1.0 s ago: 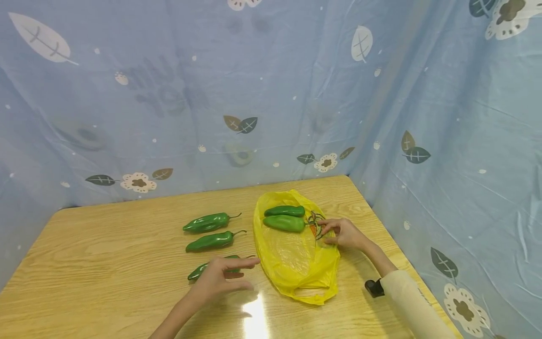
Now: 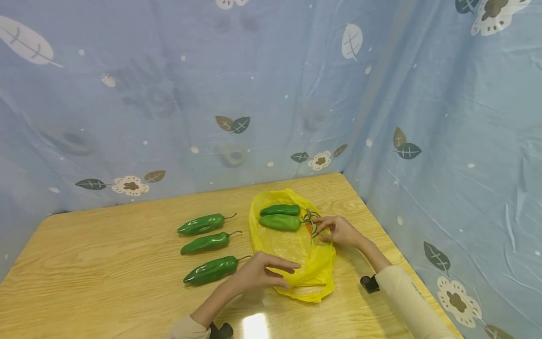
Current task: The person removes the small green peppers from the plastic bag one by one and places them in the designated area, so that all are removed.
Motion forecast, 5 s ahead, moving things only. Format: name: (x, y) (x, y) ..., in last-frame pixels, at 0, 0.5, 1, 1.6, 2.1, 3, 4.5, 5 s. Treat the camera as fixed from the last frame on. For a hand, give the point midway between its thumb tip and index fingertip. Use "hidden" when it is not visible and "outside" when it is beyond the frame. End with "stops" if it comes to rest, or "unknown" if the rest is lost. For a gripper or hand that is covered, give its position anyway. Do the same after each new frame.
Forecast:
light green pepper: (280, 222) (280, 222) (280, 222) (286, 223) (286, 224) (288, 219) (284, 231) (271, 275)
left hand: (296, 278) (300, 256) (293, 228) (289, 220) (289, 223) (290, 221) (287, 235) (276, 279)

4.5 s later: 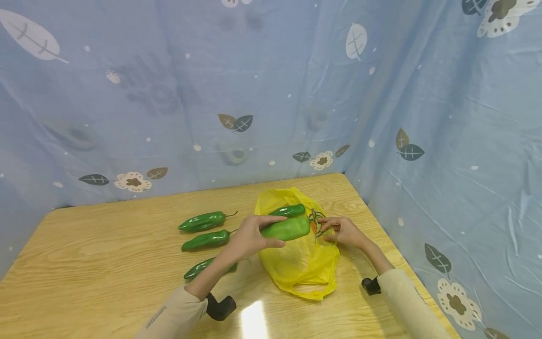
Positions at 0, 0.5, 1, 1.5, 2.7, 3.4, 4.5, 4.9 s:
light green pepper: (285, 229) (271, 272) (253, 316) (239, 323) (187, 302) (151, 275) (124, 235) (130, 233)
left hand: (288, 233) (276, 276) (258, 320) (248, 325) (192, 307) (152, 276) (122, 239) (128, 236)

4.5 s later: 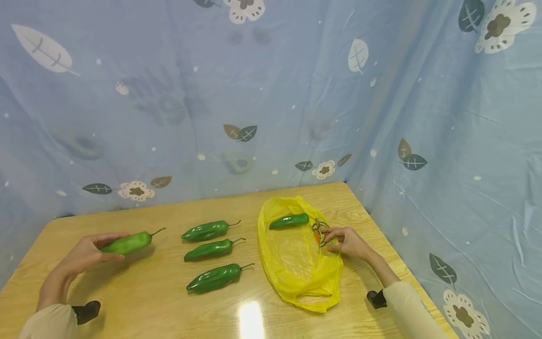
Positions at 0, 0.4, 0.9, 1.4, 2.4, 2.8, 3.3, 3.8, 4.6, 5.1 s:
light green pepper: (128, 244) (134, 241) (141, 243) stops
left hand: (125, 248) (131, 244) (139, 245) (141, 244) (137, 221) (170, 235) (195, 250) (234, 265) (286, 280) (304, 264)

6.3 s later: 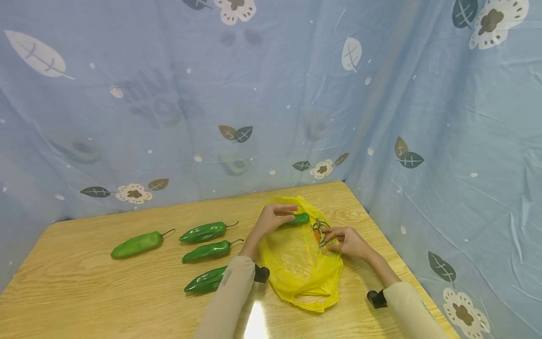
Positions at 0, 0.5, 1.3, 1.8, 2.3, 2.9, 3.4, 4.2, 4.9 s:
dark green stemless pepper: (293, 219) (294, 218) (294, 222) (294, 227) (294, 225) (296, 212) (292, 200) (283, 235) (272, 264)
left hand: (298, 213) (298, 217) (299, 224) (294, 229) (296, 228) (297, 214) (293, 202) (284, 236) (273, 265)

